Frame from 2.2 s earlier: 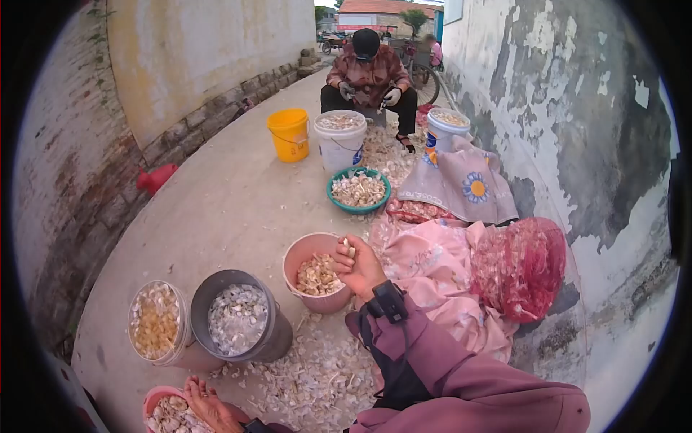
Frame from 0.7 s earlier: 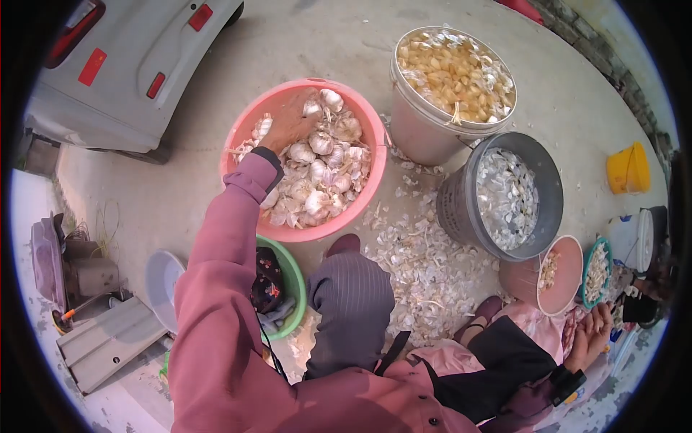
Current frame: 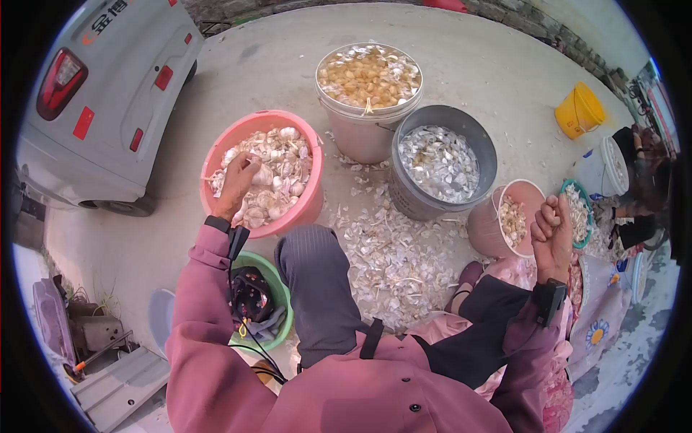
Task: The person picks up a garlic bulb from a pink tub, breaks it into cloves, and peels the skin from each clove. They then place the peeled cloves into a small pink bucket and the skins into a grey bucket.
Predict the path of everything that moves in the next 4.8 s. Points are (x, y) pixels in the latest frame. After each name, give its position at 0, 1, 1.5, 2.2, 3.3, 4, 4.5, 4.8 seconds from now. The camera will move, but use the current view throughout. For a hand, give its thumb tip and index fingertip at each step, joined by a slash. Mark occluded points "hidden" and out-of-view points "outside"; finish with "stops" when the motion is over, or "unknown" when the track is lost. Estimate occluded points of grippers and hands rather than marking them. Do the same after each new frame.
garlic bulb: (255, 168) (413, 236) (418, 259) (425, 277) (427, 274) (428, 261) (419, 237) (422, 252)
left hand: (256, 165)/(259, 164) (412, 206)/(419, 220) (407, 240)/(414, 246) (432, 288)/(431, 270) (427, 292)/(426, 265) (432, 280)/(427, 252) (429, 248)/(423, 226) (434, 268)/(429, 241)
right hand: (562, 198)/(551, 201) (420, 221)/(411, 224) (434, 249)/(421, 244) (434, 273)/(425, 274) (440, 279)/(435, 268) (442, 263)/(442, 260) (449, 252)/(445, 242) (430, 255)/(427, 245)

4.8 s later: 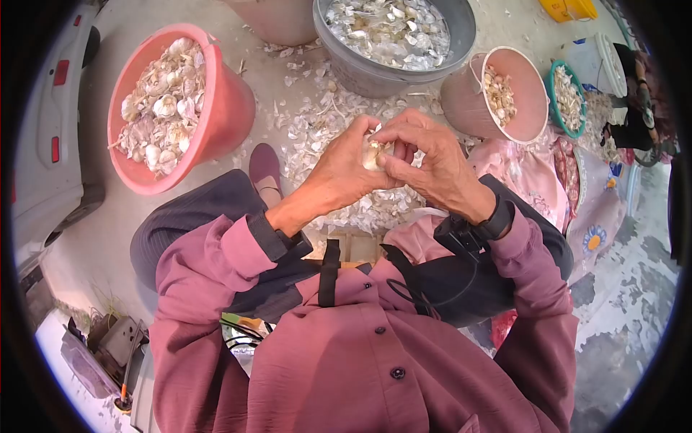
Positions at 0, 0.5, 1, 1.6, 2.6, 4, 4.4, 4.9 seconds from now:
garlic bulb: (375, 154) (376, 171) (378, 161) (371, 155) (390, 171) (382, 156) (375, 147) (373, 136)
left hand: (398, 176)/(386, 133) (393, 195)/(388, 150) (392, 188)/(375, 141) (383, 184)/(385, 141) (402, 203)/(401, 141) (391, 181)/(395, 138) (402, 166)/(404, 126) (399, 158)/(388, 119)
right hand: (387, 159)/(380, 144) (390, 173)/(387, 165) (389, 163)/(388, 158) (406, 151)/(403, 151) (409, 174)/(405, 162) (379, 157)/(394, 174) (397, 138)/(401, 159) (408, 110)/(390, 129)

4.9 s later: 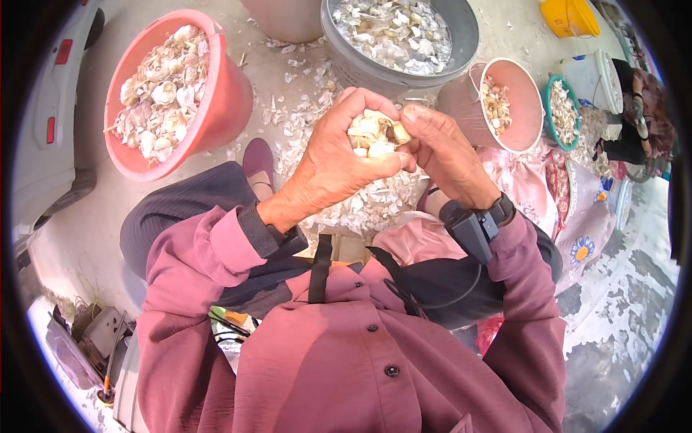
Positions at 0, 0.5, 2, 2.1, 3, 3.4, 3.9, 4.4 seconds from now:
garlic bulb: (375, 134) (362, 120) (378, 140) (377, 138) (366, 94) (386, 110) (383, 132) (375, 105)
garlic clove: hidden (420, 127) hidden hidden (432, 125) (444, 135) hidden hidden
left hand: (400, 157)/(391, 118) (394, 134)/(384, 111) (405, 169)/(388, 117) (404, 166)/(385, 113) (394, 116)/(363, 73) (401, 137)/(391, 91) (410, 153)/(390, 118) (393, 122)/(386, 86)
right hand: (412, 111)/(392, 128) (435, 108)/(407, 125) (390, 139)/(399, 123) (396, 138)/(398, 120) (438, 122)/(421, 104) (414, 112)/(417, 120) (402, 126)/(402, 125) (415, 137)/(410, 130)

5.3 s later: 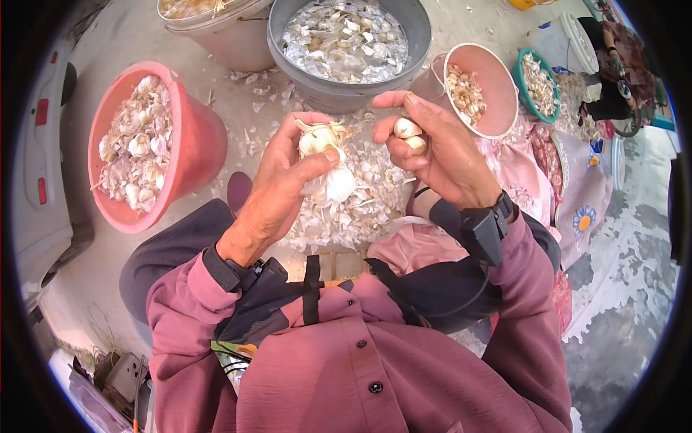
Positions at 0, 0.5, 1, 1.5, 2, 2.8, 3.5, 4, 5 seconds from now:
garlic bulb: (321, 144) (316, 144) (318, 161) (320, 165) (329, 146) (317, 122) (341, 128) (329, 123) (306, 161)
garlic clove: (415, 144) (405, 149) (391, 152) (392, 155) (462, 85) (428, 111) (398, 133) (371, 128) (330, 151)
garlic clove: (407, 128) (377, 118) (350, 145) (355, 145) (396, 19) hidden hidden hidden hidden
left hand: (335, 156)/(331, 123) (333, 146)/(330, 126) (347, 157)/(343, 154) (347, 158)/(345, 163) (346, 163)/(344, 127) (304, 109)/(337, 94) (342, 155)/(341, 99) (331, 145)/(330, 92) (292, 115)/(310, 132)
right hand: (414, 104)/(381, 108) (392, 110)/(367, 125) (357, 154)/(347, 143) (355, 157)/(346, 144) (412, 61)/(447, 10) (354, 134)/(341, 132) (346, 143)/(362, 119) (327, 134)/(337, 109) (310, 185)/(297, 150)

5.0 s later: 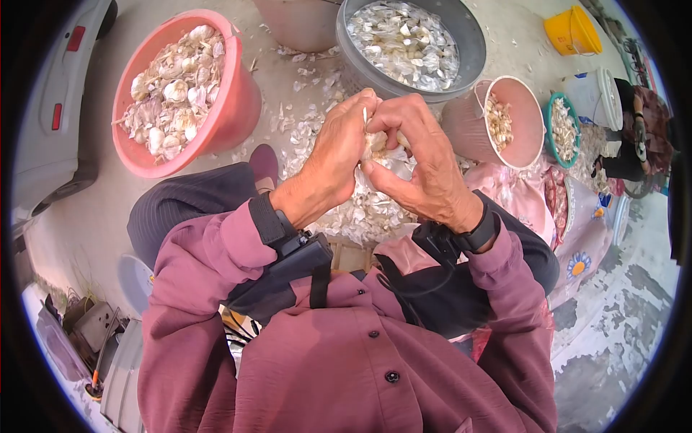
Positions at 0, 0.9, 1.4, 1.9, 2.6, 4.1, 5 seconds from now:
garlic bulb: (374, 142) (374, 128) (372, 132) (376, 139) (378, 151) (404, 96) (396, 117)
garlic clove: (403, 139) (426, 135) (438, 133) (427, 128) (478, 126) (444, 155) hidden
garlic clove: hidden hidden (424, 96) (412, 88) (406, 100) hidden hidden
left hand: (369, 97)/(381, 117) (354, 85)/(384, 106) (356, 81)/(379, 109) (370, 84)/(388, 116) (394, 101)/(400, 114) (414, 118)/(412, 79) (404, 127)/(407, 116)
right hand: (374, 165)/(375, 129) (375, 157)/(376, 120) (435, 93)/(410, 93) (424, 99)/(409, 93) (444, 109)/(438, 95) (437, 109)/(419, 134) (409, 145)/(414, 144)

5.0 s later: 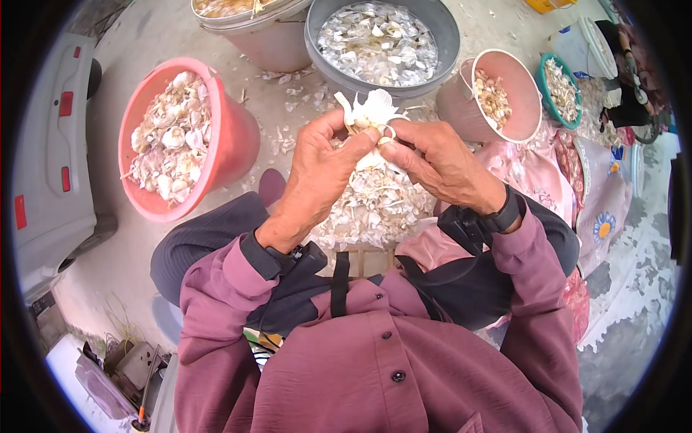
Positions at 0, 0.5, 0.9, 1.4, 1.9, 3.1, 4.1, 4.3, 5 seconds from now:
garlic bulb: (368, 126) (366, 119) (370, 118) (343, 110) (339, 105) (350, 138) (355, 121) (364, 126) (364, 128)
left hand: (376, 134)/(380, 121) (370, 118)/(372, 109) (378, 122)/(378, 111) (340, 100)/(352, 96) (355, 102)/(351, 95) (360, 139)/(351, 126) (368, 134)/(364, 149) (366, 129)/(378, 141) (354, 116)/(361, 115)
right hand: (385, 150)/(393, 147) (406, 116)/(405, 114) (386, 126)/(391, 126) (422, 94)/(416, 108) (417, 101)/(391, 104) (394, 118)/(384, 133) (387, 143)/(394, 131) (393, 145)/(395, 131) (410, 111)/(380, 119)

